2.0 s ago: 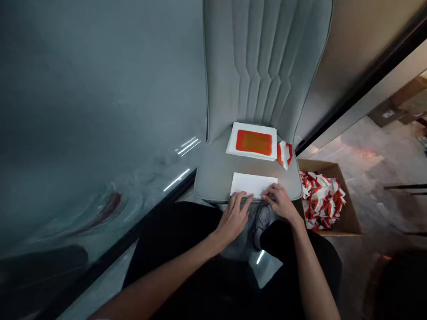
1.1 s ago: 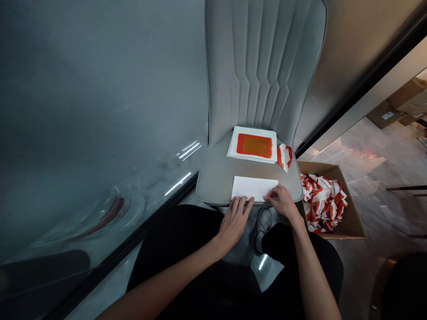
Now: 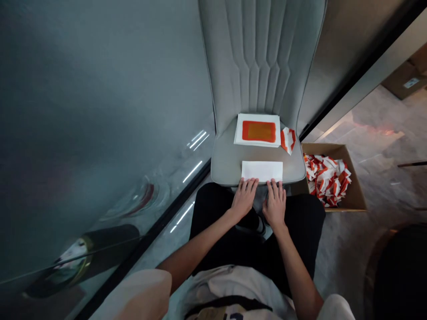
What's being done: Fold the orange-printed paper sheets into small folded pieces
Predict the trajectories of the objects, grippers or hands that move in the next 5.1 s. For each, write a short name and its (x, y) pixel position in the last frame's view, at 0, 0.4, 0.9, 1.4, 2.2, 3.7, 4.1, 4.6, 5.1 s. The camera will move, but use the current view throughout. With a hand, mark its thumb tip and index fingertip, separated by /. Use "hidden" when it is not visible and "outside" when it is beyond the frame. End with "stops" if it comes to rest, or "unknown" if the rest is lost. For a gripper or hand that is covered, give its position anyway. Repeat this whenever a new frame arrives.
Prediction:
white paper sheet with orange and gold print: (262, 172) (264, 172) (261, 172) (261, 173) (262, 176) (260, 177) (259, 190) (258, 184) (257, 186)
left hand: (251, 197)/(258, 181) (255, 196)/(260, 181) (247, 197)/(257, 181) (248, 194)/(252, 182) (245, 189)/(249, 188) (242, 194)/(254, 183) (243, 198)/(254, 190) (242, 199)/(255, 193) (246, 206)/(245, 189)
right hand: (269, 202)/(268, 183) (268, 202)/(268, 183) (273, 202)/(274, 182) (273, 196)/(276, 181) (275, 173)/(275, 164) (275, 203)/(274, 202) (274, 200)/(273, 191) (272, 182)/(275, 173) (270, 196)/(271, 190)

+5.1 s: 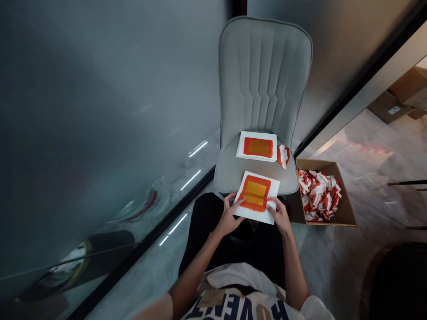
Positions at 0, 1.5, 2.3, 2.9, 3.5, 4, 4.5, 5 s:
left hand: (244, 214)/(245, 198) (249, 198)/(248, 194) stops
right hand: (267, 205)/(268, 200) (264, 199)/(263, 197) (259, 199)/(259, 194) (259, 198)/(257, 194) (265, 197)/(262, 196) (268, 196)/(267, 196) (270, 197)/(275, 191) (272, 195)/(271, 192)

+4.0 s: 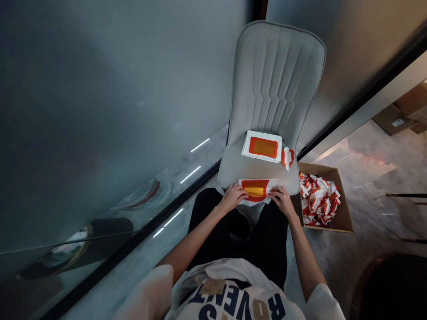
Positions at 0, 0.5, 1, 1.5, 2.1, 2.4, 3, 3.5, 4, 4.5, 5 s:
left hand: (249, 196)/(249, 196) (249, 195)/(249, 195) (248, 194)/(248, 195) (249, 195)/(248, 196) (250, 196)/(249, 196) (249, 195)/(249, 195) (247, 194)/(244, 192) (246, 195)/(242, 192) (243, 191)/(238, 195) (249, 195)/(247, 194) (251, 196)/(250, 192)
right hand: (270, 196)/(268, 195) (271, 197)/(276, 191) (273, 195)/(272, 192) (266, 198)/(267, 191) (258, 196)/(256, 195) (259, 194)/(258, 193) (263, 191)/(265, 193) (264, 190)/(267, 190) (265, 191)/(267, 193) (271, 197)/(279, 192) (268, 199)/(267, 196)

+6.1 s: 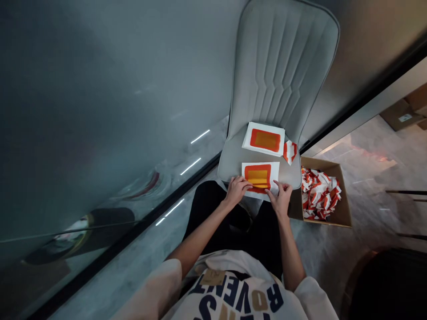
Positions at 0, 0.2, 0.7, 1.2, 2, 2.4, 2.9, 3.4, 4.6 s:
left hand: (252, 186)/(252, 186) (252, 186)/(253, 186) (249, 186)/(251, 187) (248, 185)/(247, 183) (260, 186)/(263, 184) (260, 186)/(263, 185) (260, 186)/(262, 185) (262, 186)/(262, 186) (252, 183)/(248, 183)
right hand: (267, 188)/(273, 181) (262, 188)/(262, 184) (265, 186)/(263, 185) (264, 184)/(265, 183) (269, 182)/(270, 181) (275, 187)/(278, 183) (270, 188)/(269, 184) stops

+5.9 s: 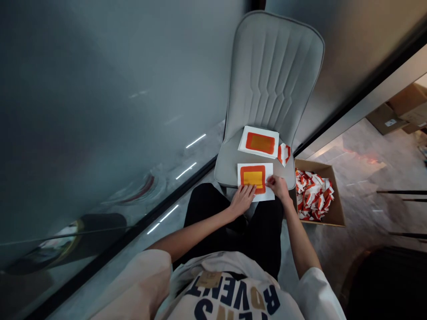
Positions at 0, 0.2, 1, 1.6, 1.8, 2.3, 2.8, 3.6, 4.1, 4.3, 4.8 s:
left hand: (254, 196)/(258, 187) (254, 196)/(258, 187) (239, 198)/(247, 189) (250, 202)/(253, 202) (251, 204)/(255, 203) (251, 189)/(259, 186) (252, 190)/(256, 181) (253, 195)/(256, 182) (251, 193)/(255, 184) (250, 190)/(254, 184) (252, 187)/(253, 185)
right hand: (267, 183)/(267, 182) (265, 186)/(262, 183) (267, 195)/(268, 184) (254, 200)/(255, 195) (256, 197)/(255, 195) (261, 195)/(261, 191) (264, 196)/(272, 194) (257, 195)/(259, 188) (257, 195)/(259, 188) (261, 192)/(261, 187) (262, 189)/(262, 186)

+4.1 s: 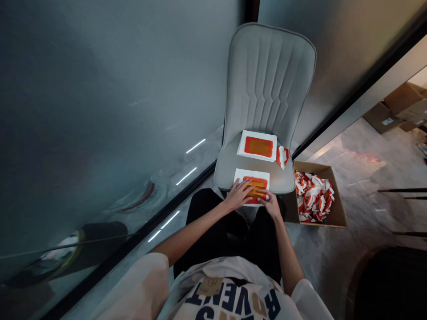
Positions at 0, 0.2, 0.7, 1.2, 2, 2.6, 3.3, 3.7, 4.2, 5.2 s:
left hand: (251, 197)/(255, 188) (250, 194)/(255, 188) (253, 191)/(253, 189) (253, 188)/(254, 186) (252, 186)/(253, 187) (249, 187)/(253, 188) (248, 193)/(247, 191) (247, 197)/(248, 192) (238, 191)/(237, 189) (246, 194)/(245, 190)
right hand: (257, 199)/(259, 192) (261, 196)/(261, 190) (262, 193)/(262, 190) (264, 190)/(265, 190) (265, 186)/(267, 189) (265, 192)/(269, 189) (264, 192)/(263, 191) (265, 191)/(264, 190) (261, 193)/(259, 190) (262, 194)/(260, 191)

